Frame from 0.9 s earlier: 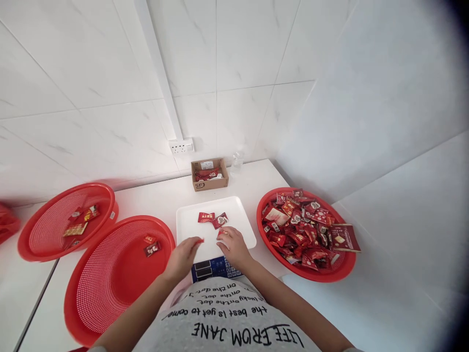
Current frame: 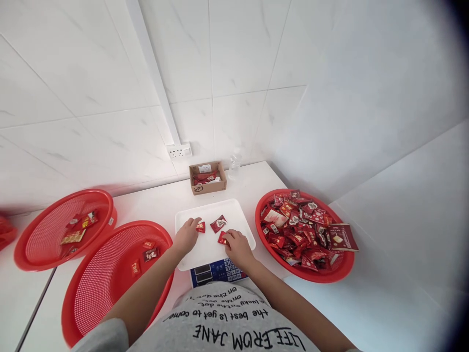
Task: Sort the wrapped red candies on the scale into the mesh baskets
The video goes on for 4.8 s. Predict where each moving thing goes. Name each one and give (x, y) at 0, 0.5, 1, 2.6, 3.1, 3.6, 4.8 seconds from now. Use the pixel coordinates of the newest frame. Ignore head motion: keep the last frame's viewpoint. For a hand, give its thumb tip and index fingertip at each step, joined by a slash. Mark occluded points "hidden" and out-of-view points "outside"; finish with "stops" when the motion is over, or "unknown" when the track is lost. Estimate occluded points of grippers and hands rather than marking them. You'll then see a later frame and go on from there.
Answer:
red wrapped candy: (201, 227) (197, 229) (139, 263) hidden hidden hidden hidden
red wrapped candy: (223, 238) (222, 240) (208, 242) hidden hidden hidden hidden
left hand: (192, 231)/(200, 220) (195, 234)/(201, 224) (202, 246)/(202, 237) unknown
right hand: (228, 245)/(221, 239) (229, 246)/(221, 242) (213, 250)/(208, 241) (274, 244)/(274, 230) (276, 234)/(273, 227) unknown

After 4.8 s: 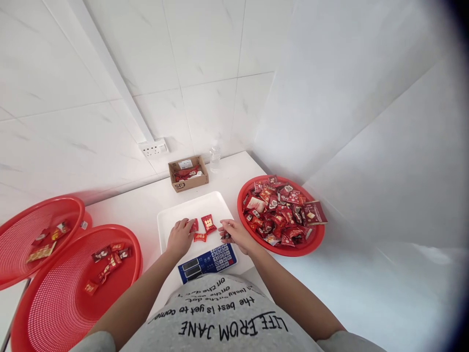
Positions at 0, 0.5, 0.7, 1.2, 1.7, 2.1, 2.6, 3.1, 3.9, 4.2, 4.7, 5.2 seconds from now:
dark red wrapped candy: (226, 236) (208, 223) (200, 228) stops
red and yellow candy packet: hidden hidden hidden (267, 222) (275, 219) (255, 212) (209, 212) (202, 215) (205, 211) (200, 213) stops
left hand: (193, 230)/(196, 221) (197, 241)/(200, 236) (196, 242)/(197, 237) (196, 244)/(197, 237) (195, 244)/(195, 236) (194, 246)/(196, 238) (194, 246)/(194, 240) (195, 241)/(192, 224) (208, 231)/(206, 215) (206, 230)/(202, 216) (212, 245)/(212, 230) (211, 245)/(211, 235)
right hand: (221, 223)/(219, 223) (209, 222)/(207, 214) (224, 217)/(222, 205) (275, 226)/(269, 216) (279, 212)/(280, 209) (260, 207)/(262, 201) (214, 208)/(215, 202) unknown

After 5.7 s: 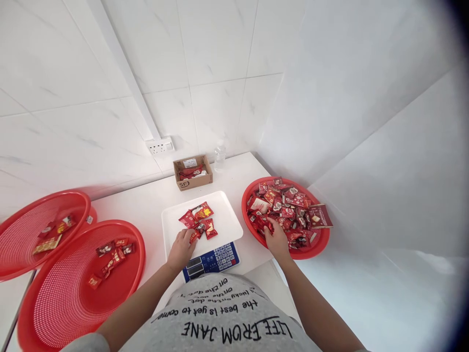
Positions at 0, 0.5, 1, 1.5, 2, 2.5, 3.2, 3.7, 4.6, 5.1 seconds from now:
red wrapped candy: (265, 224) (265, 224) (265, 224) (260, 231) (208, 269) (198, 281) (193, 277) (231, 228) hidden hidden
left hand: (195, 239)/(196, 233) (212, 238)/(214, 224) (214, 228)/(212, 215) (203, 254)/(205, 244) (201, 269)/(198, 275) (195, 285)/(199, 286) (190, 279)/(197, 277) (163, 252)/(160, 241) (164, 234)/(165, 229) (193, 237)/(194, 231)
right hand: (267, 226)/(266, 218) (267, 226)/(267, 218) (267, 226)/(266, 218) (258, 231)/(261, 219) (202, 277)/(206, 253) (195, 282)/(197, 294) (192, 283)/(193, 294) (235, 236)/(236, 246) (264, 236)/(265, 243) (264, 236)/(265, 242)

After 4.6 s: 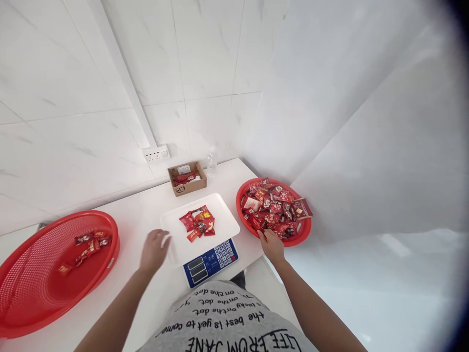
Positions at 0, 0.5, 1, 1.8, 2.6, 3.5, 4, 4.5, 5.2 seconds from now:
left hand: (167, 237)/(166, 233) (195, 238)/(195, 232) (204, 233)/(203, 224) (209, 229)/(204, 215) (211, 230)/(209, 219) (193, 243)/(192, 237) (192, 237)/(193, 234) (195, 232)/(197, 232) (210, 235)/(211, 226)

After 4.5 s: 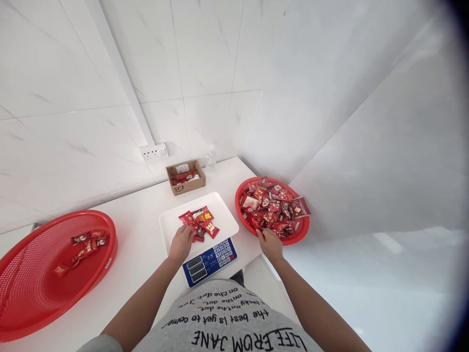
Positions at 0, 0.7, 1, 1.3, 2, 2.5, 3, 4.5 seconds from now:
red and yellow candy packet: (203, 214) (204, 216) (204, 217) (206, 219) (208, 223) (206, 227) stops
left hand: (194, 231)/(196, 231) (209, 234)/(210, 225) (207, 229)/(203, 216) (210, 227)/(204, 215) (210, 225)/(202, 212) (207, 228)/(202, 214) (206, 229)/(202, 214) unknown

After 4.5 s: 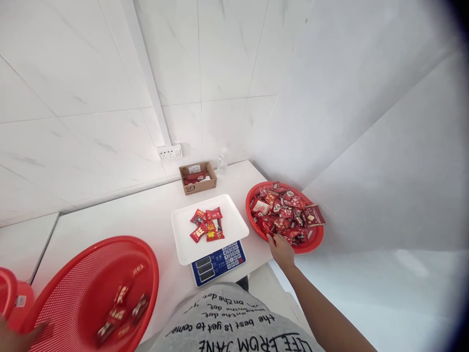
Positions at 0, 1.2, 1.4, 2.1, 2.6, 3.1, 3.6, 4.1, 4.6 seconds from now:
red mesh basket: (9, 298) (120, 222) (126, 225) (129, 212) stops
red wrapped candy: (198, 234) (198, 234) (198, 234) (198, 234) (199, 232) (147, 209) stops
dark red wrapped candy: (199, 218) (199, 218) (199, 218) (199, 218) (199, 218) (199, 218) (200, 222) (154, 222) (154, 222)

